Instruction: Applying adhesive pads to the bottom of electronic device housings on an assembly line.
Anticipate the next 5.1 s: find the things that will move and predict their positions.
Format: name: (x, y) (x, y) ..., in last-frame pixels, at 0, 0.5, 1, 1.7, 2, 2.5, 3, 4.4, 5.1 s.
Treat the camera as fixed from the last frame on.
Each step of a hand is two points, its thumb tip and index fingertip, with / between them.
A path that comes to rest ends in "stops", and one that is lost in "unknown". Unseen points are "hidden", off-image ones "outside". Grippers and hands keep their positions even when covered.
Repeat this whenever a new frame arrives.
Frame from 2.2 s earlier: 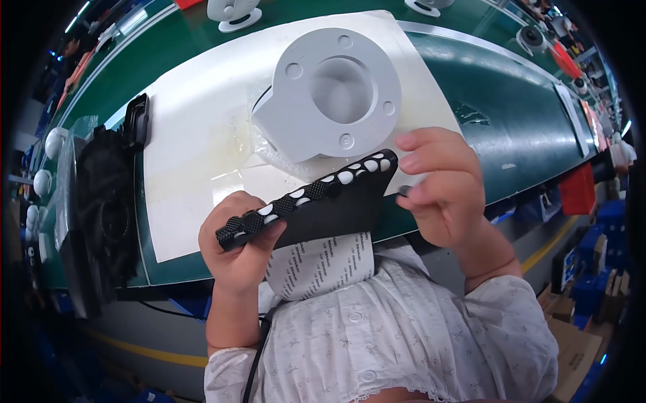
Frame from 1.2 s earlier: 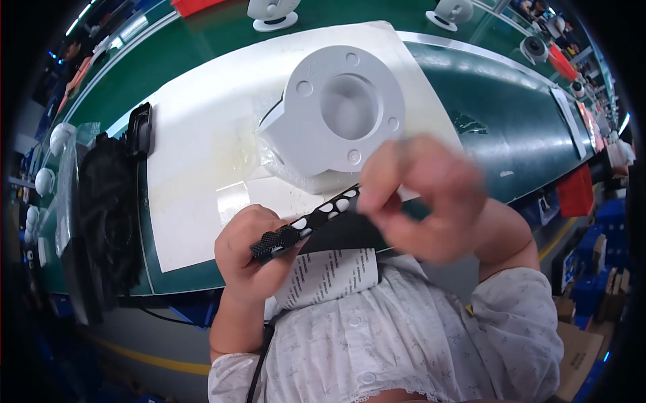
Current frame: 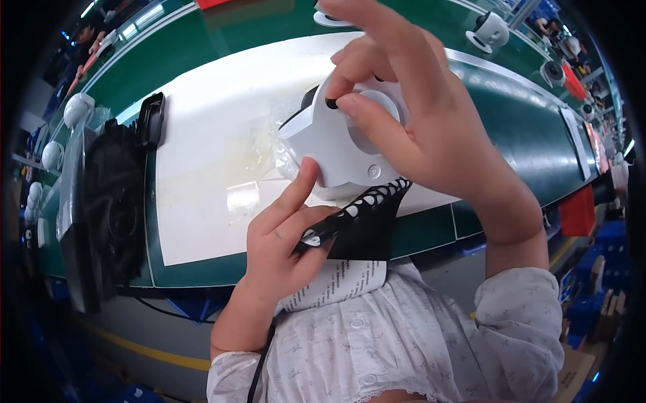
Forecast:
black adhesive pad sheet: (358, 217) (362, 215) (355, 217) (364, 206) (365, 204) (370, 202) (341, 199) (351, 168) (336, 179)
white round device housing: (343, 131) (358, 125) (355, 122) (362, 118) (364, 116) (370, 112) outside (457, 5) (457, 5)
left hand: (324, 226)/(324, 214) (328, 225)/(329, 212) (329, 221)/(323, 216) (329, 217)/(323, 205) (329, 214)/(323, 202) (334, 217)/(323, 208) (306, 220)/(295, 195) (324, 181)/(323, 166) (330, 190)/(337, 162)
right hand: (393, 121)/(338, 49) (401, 160)/(407, 145) (387, 182)/(382, 162) (412, 138)/(415, 128) (418, 142)/(420, 134) (423, 119)/(409, 93) (344, 19)/(341, 16) (374, 133)/(367, 98) (369, 179)/(364, 160)

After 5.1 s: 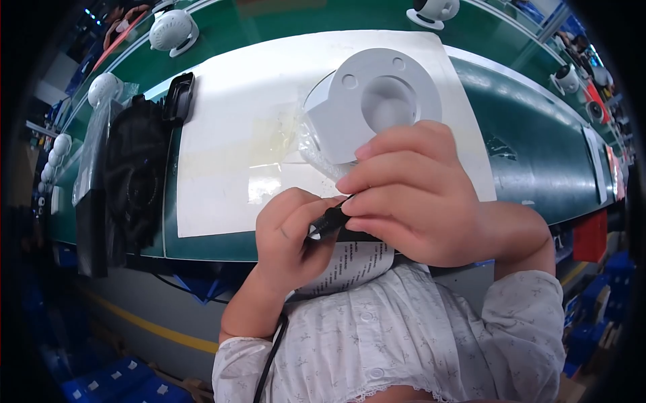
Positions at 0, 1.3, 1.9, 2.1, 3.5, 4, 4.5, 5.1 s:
black adhesive pad sheet: (331, 220) (337, 240) (361, 214) (390, 198) (371, 214) (381, 211) (376, 213) (363, 222)
white round device housing: (371, 106) (371, 106) (371, 106) (388, 108) (370, 102) (384, 122) (385, 126) (355, 142)
left hand: (329, 223)/(337, 200) (330, 230)/(343, 207) (329, 234)/(347, 202) (356, 203)/(358, 189) (339, 224)/(353, 195) (350, 209)/(347, 196) (350, 210)/(337, 202) (330, 222)/(313, 215)
right hand: (367, 227)/(361, 210) (385, 233)/(359, 234) (408, 173)/(446, 91) (463, 77)/(545, 24) (412, 161)/(372, 114) (408, 171)/(412, 164) (408, 205)/(408, 182) (421, 163)/(424, 152)

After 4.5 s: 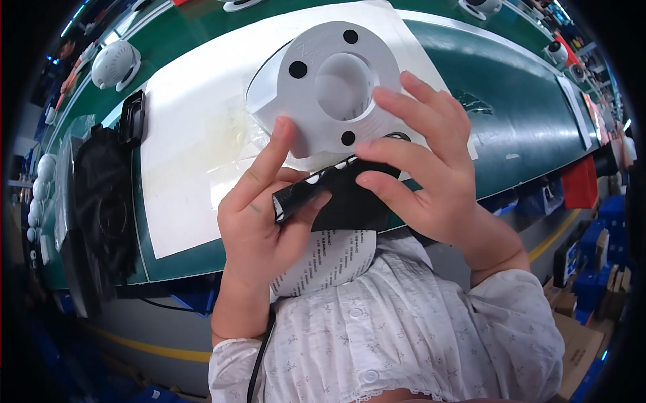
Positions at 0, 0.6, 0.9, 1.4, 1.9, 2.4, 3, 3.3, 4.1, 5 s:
black adhesive pad sheet: (343, 191) (331, 204) (285, 202) (269, 218) (245, 215) (226, 225) (228, 213) (227, 217) (213, 226) (211, 228)
white round device housing: (325, 91) (301, 108) (256, 104) (174, 158) outside outside stops
white round device housing: (240, 3) (240, 3) (240, 3) (240, 3) (240, 3) outside outside (234, 14) (225, 130) (225, 130)
left hand: (316, 194)/(299, 188) (296, 211)/(276, 207) (256, 211)/(235, 212) (243, 232)/(219, 224) (225, 231)/(213, 225) (208, 239)/(198, 232) (212, 222)/(195, 211) (209, 226)/(201, 212) (201, 230)/(191, 218) (207, 240)/(195, 238)
right hand: (376, 177)/(370, 150) (381, 128)/(382, 115) (341, 147)/(331, 119) (246, 115)/(249, 98) outside (247, 8)/(261, 2) (269, 9)/outside (255, 4)/outside (245, 227)/(245, 203) (249, 220)/(240, 223)

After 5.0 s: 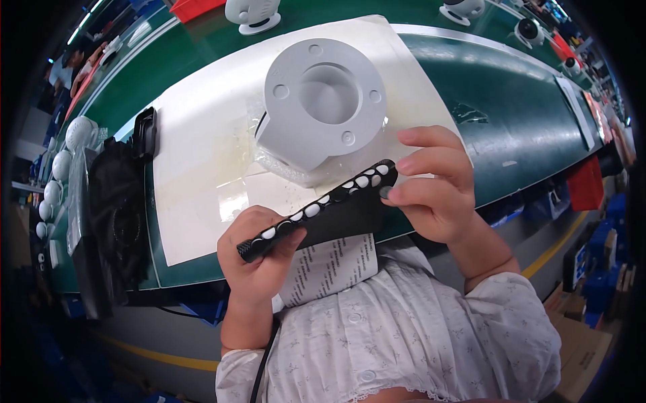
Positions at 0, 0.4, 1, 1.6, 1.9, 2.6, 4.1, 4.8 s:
black adhesive pad sheet: (325, 210) (326, 216) (349, 200) (350, 208) (347, 201) (348, 196) (346, 196) (285, 221)
white round device housing: (322, 103) (322, 103) (323, 111) (324, 119) (319, 118) (319, 105) (314, 104) (265, 42)
left hand: (302, 232)/(286, 229) (298, 239)/(293, 225) (321, 220)/(323, 203) (308, 230)/(314, 214) (320, 223)/(320, 206) (317, 219)/(316, 202) (320, 220)/(310, 205) (262, 245)/(255, 229)
right hand: (386, 192)/(395, 190) (372, 208)/(380, 166) (335, 35)/outside (348, 78)/outside (323, 76)/outside (357, 115)/(362, 95) (391, 98)/(384, 88) (294, 37)/(296, 31)

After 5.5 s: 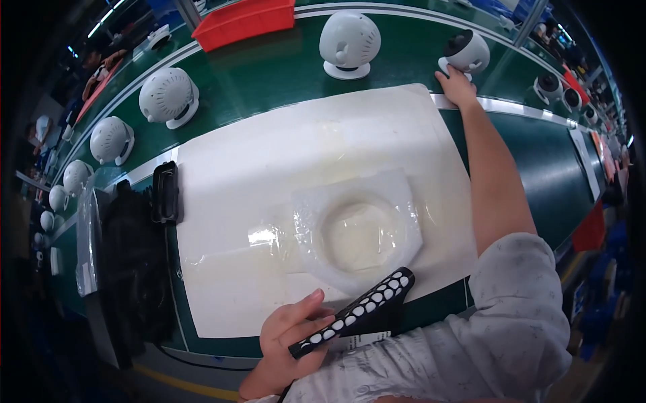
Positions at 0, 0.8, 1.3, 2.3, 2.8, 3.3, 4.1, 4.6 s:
black adhesive pad sheet: (355, 312) (346, 330) (329, 345) (260, 373) (273, 343) (261, 358) (224, 373) (217, 402)
white round device housing: (465, 53) (349, 215) (313, 205) (313, 205) (292, 217) (283, 228) (266, 229) (259, 237)
left hand: (329, 334)/(327, 318) (321, 343)/(311, 326) (306, 354)/(295, 342) (259, 362)/(246, 365) (252, 352)/(236, 343) (234, 367)/(221, 356) (205, 378)/(193, 364) (206, 398)/(192, 392)
right hand: (436, 72)/(446, 67) (388, 212)/(375, 187) (380, 341)/(384, 325) (285, 389)/(270, 390) (209, 270)/(60, 352) (155, 268)/(32, 192) (143, 335)/(96, 306) (187, 402)/(188, 399)

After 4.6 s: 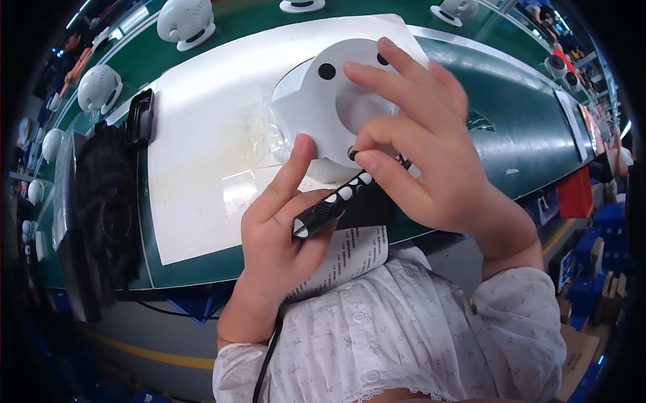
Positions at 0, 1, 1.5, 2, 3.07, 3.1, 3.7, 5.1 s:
black adhesive pad sheet: (348, 204) (347, 243) (319, 243) (304, 252) (238, 265) (236, 266) (186, 281) (184, 273)
white round device housing: (338, 106) (332, 132) (315, 136) (299, 142) (251, 187) (250, 186) (222, 157) (234, 130)
white round device housing: (302, 4) (302, 4) (302, 4) (302, 4) (413, 36) (419, 44) (400, 50) (400, 50)
left hand: (328, 211)/(328, 197) (314, 255)/(309, 246) (284, 255)/(277, 244) (273, 260)/(264, 248) (212, 282)/(211, 265) (209, 283)/(207, 266) (184, 290)/(168, 279) (173, 290)/(161, 281)
right hand: (378, 158)/(379, 156) (329, 129)/(311, 110) (268, 125)/(259, 110) (266, 174)/(239, 136) (383, 72)/(386, 60) (387, 82)/(390, 69) (182, 309)/(162, 289) (119, 158)/(138, 134)

